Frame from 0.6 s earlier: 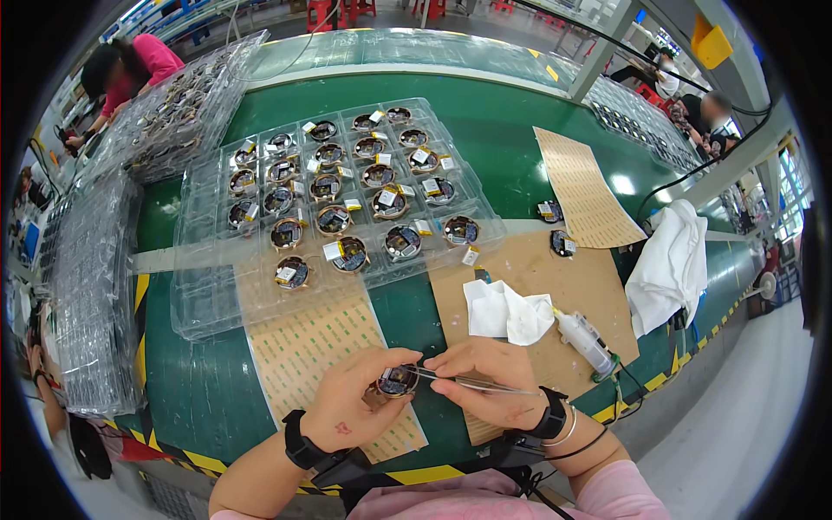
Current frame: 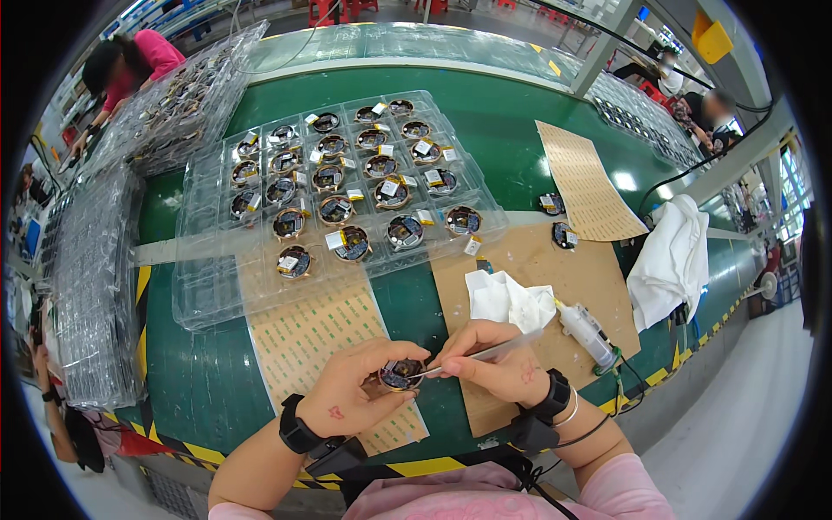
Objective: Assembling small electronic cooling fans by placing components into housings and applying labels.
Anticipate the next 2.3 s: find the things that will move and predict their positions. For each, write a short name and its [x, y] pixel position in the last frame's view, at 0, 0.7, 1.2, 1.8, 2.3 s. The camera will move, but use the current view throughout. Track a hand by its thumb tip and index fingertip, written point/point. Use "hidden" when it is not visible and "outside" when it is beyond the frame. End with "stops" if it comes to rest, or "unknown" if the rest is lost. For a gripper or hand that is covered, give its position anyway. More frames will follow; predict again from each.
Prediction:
metal tweezers: [477, 356] [475, 374] [467, 383] [480, 364] [481, 353]
right hand: [449, 366]/[450, 363] [437, 380]/[443, 366] [438, 382]/[443, 370] [443, 373]/[446, 365] [450, 361]/[454, 361]

